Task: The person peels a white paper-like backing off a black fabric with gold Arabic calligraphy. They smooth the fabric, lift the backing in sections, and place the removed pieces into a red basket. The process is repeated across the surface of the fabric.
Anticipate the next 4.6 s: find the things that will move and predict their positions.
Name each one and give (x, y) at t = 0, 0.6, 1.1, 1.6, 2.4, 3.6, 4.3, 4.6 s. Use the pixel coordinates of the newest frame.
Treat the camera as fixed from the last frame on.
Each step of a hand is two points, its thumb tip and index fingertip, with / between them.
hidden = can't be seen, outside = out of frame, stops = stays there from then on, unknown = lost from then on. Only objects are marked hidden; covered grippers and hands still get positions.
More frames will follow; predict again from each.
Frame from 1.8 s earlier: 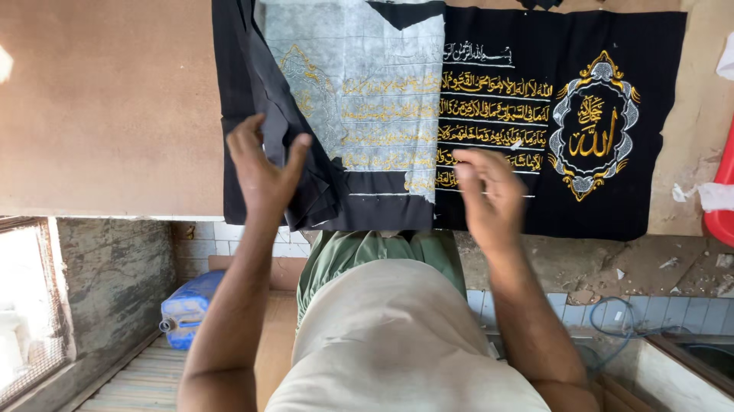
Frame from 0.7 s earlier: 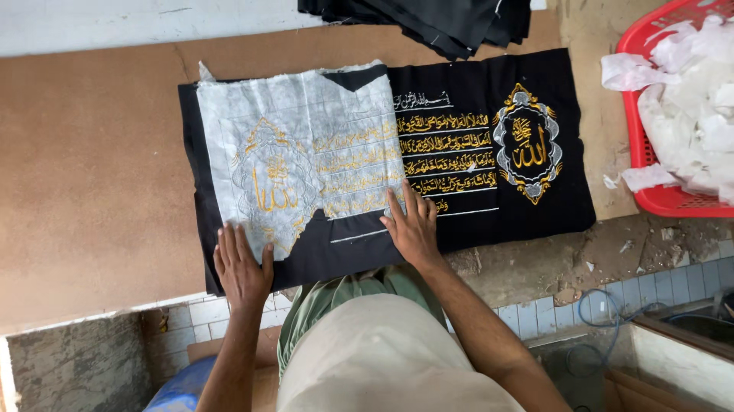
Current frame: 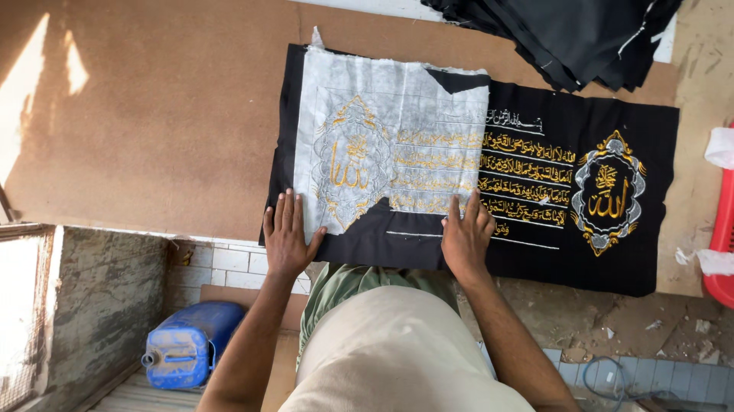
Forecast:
torn white backing scrap with a tail: hidden hidden hidden hidden (286, 209) (327, 168) (326, 167) (322, 164)
left hand: (325, 226)/(296, 194) (329, 223)/(301, 191) (326, 239)/(281, 194) (319, 253)/(273, 200) (307, 234)/(273, 201) (316, 233)/(280, 201) (325, 236)/(282, 197) (321, 238)/(281, 202)
right hand: (444, 222)/(457, 196) (447, 221)/(459, 194) (374, 228)/(376, 197) (309, 223)/(305, 217) (295, 211)/(303, 211) (307, 228)/(307, 220) (307, 187)/(308, 186) (294, 212)/(305, 190)

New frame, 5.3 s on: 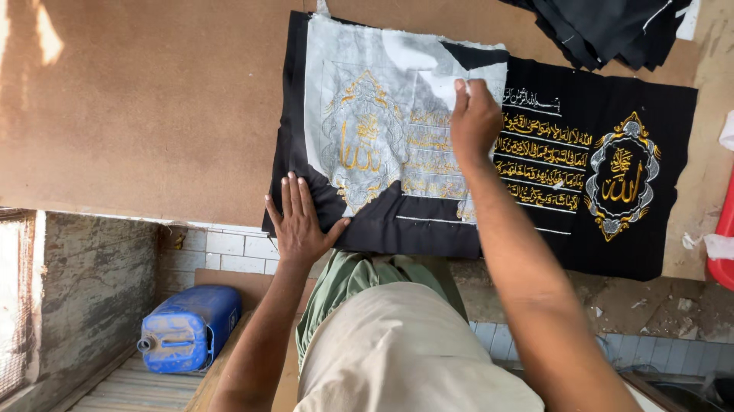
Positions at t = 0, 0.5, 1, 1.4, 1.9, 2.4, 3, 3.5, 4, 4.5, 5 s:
black fabric panel with gold calligraphy: (390, 140) (393, 138) (394, 136) (389, 137) (389, 130) (396, 125) (392, 124) (381, 112) (400, 118) (400, 123) (409, 120)
white backing sheet: (399, 117) (405, 112) (402, 117) (402, 115) (404, 107) (409, 99) (398, 83) (399, 100) (420, 108) (411, 120) (419, 114)
torn white backing scrap with a tail: (411, 53) (440, 16) stops
crumpled white backing scrap: (445, 86) (518, 6) stops
long white backing strip: hidden hidden hidden hidden (322, 79) (321, 59) outside (508, 35) (570, 34) stops
left hand: (349, 220)/(297, 179) (348, 228)/(305, 186) (339, 211)/(300, 183) (338, 205)/(295, 173) (338, 200)/(290, 170) (340, 162)/(295, 131) (344, 94)/(324, 55) (352, 90)/(318, 50) (360, 92)/(333, 51) (366, 93)/(333, 48) (368, 94)/(333, 49)
right hand: (459, 81)/(466, 87) (341, 215)/(345, 212) (442, 162)/(448, 150) (302, 178)/(323, 160) (330, 71)/(348, 69) (301, 71)/(320, 77) (303, 27)/outside (537, 55)/(543, 64) (343, 57)/(343, 30) (469, 24)/(470, 19) (412, 61)/(425, 23)

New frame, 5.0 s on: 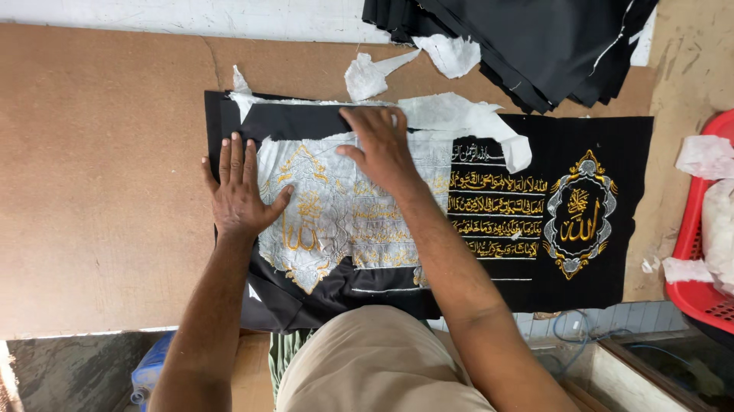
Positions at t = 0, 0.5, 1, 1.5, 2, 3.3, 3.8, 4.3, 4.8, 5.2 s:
wide white backing scrap: (436, 112) (436, 112) (436, 112) (436, 112) (599, 101) (606, 111) stops
left hand: (294, 185)/(248, 140) (294, 184)/(248, 139) (295, 189)/(249, 141) (295, 188)/(250, 142) (295, 191)/(247, 143) (296, 194)/(222, 141) (263, 182)/(215, 141) (291, 194)/(231, 143) (292, 193)/(260, 149) (294, 197)/(258, 148)
right hand: (335, 148)/(342, 110) (324, 150)/(338, 137) (523, 101)/(533, 100) (367, 141)/(381, 132) (546, 112)/(573, 101) (288, 124)/(287, 115) (246, 179)/(260, 179) (329, 96)/(338, 99) (308, 157)/(316, 140) (374, 96)/(378, 89)

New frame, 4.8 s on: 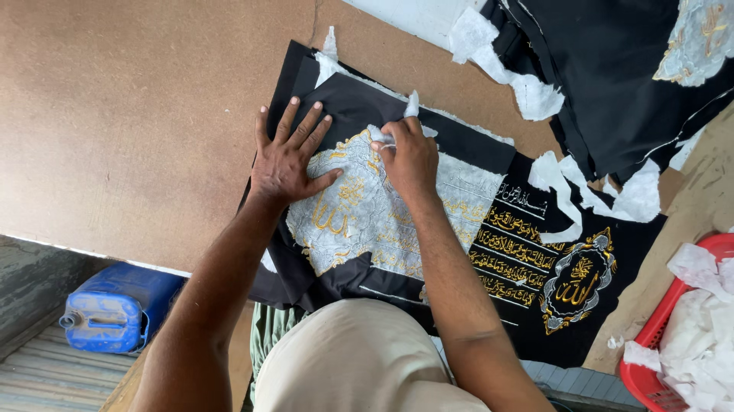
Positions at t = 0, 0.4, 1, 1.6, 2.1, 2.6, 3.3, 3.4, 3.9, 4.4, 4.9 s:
right hand: (372, 142)/(387, 129) (461, 109)/(468, 104) (384, 170)/(395, 165) (454, 166)/(493, 152) (575, 204)/(621, 201) (428, 192)/(439, 186) (458, 199)/(460, 189) (454, 198)/(458, 194) (550, 205)/(566, 196) (503, 164)/(508, 174) (484, 181)/(496, 172)

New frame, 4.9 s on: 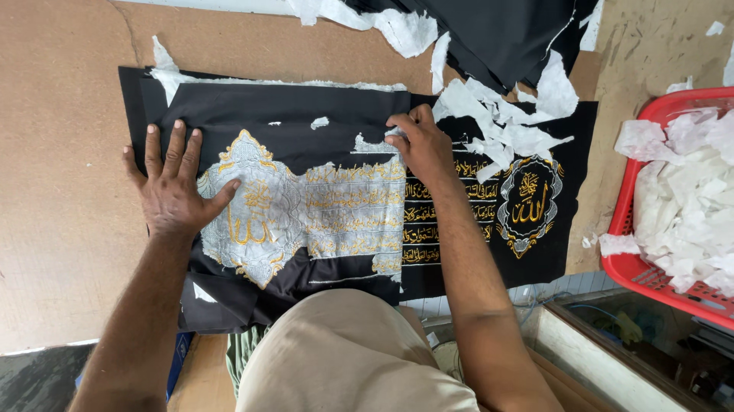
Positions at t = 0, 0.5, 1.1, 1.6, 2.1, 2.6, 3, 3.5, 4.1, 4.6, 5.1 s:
black fabric panel with gold calligraphy: (292, 200) (290, 200) (293, 194) (291, 195) (286, 200) (279, 208) (284, 206) stops
long white backing strip: (461, 105) (461, 105) (461, 105) (461, 105) (461, 105) (461, 105) (461, 105) (461, 105) (481, 113) (432, 136) outside
wide white backing scrap: (554, 92) (554, 92) (554, 92) (554, 92) (554, 92) (554, 92) (554, 92) (554, 92) (550, 93) (480, 101) outside
left hand: (244, 180)/(200, 129) (242, 182)/(198, 129) (244, 182)/(196, 128) (238, 188)/(190, 132) (195, 298)/(180, 292) (166, 324)/(149, 313) (180, 320)/(158, 313) (246, 276)/(225, 263) (385, 216)/(360, 191) (392, 212)/(370, 189) (391, 216)/(370, 194)
right hand: (382, 138)/(390, 125) (445, 113)/(454, 96) (456, 147)/(466, 142) (400, 282)/(439, 252) (228, 322)/(233, 291) (205, 343)/(201, 325) (210, 353)/(206, 327) (367, 255)/(422, 236) (507, 133)/(526, 108) (456, 153)/(455, 136) outside

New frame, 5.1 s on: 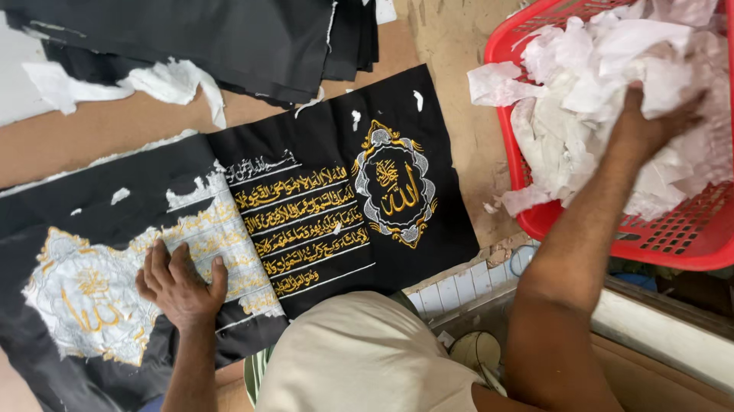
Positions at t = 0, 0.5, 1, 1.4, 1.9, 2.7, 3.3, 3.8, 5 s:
black fabric panel with gold calligraphy: (132, 275) (132, 275) (132, 275) (130, 282) (120, 285) (264, 201) (356, 184) (351, 190) (260, 269)
left hand: (218, 255)/(184, 242) (197, 275)/(157, 257) (55, 393)/(26, 402) (29, 411)/(27, 409) outside (73, 379)/(24, 380) (104, 357)/(48, 369) (106, 355)/(58, 381) (114, 354)/(75, 326)
right hand: (651, 76)/(721, 66) (303, 271)/(308, 224) (297, 255)/(310, 236) outside/(107, 400) outside/(100, 411) (326, 234)/(327, 225) (466, 225)/(463, 221) (454, 219)/(462, 213) (137, 385)/(123, 377)

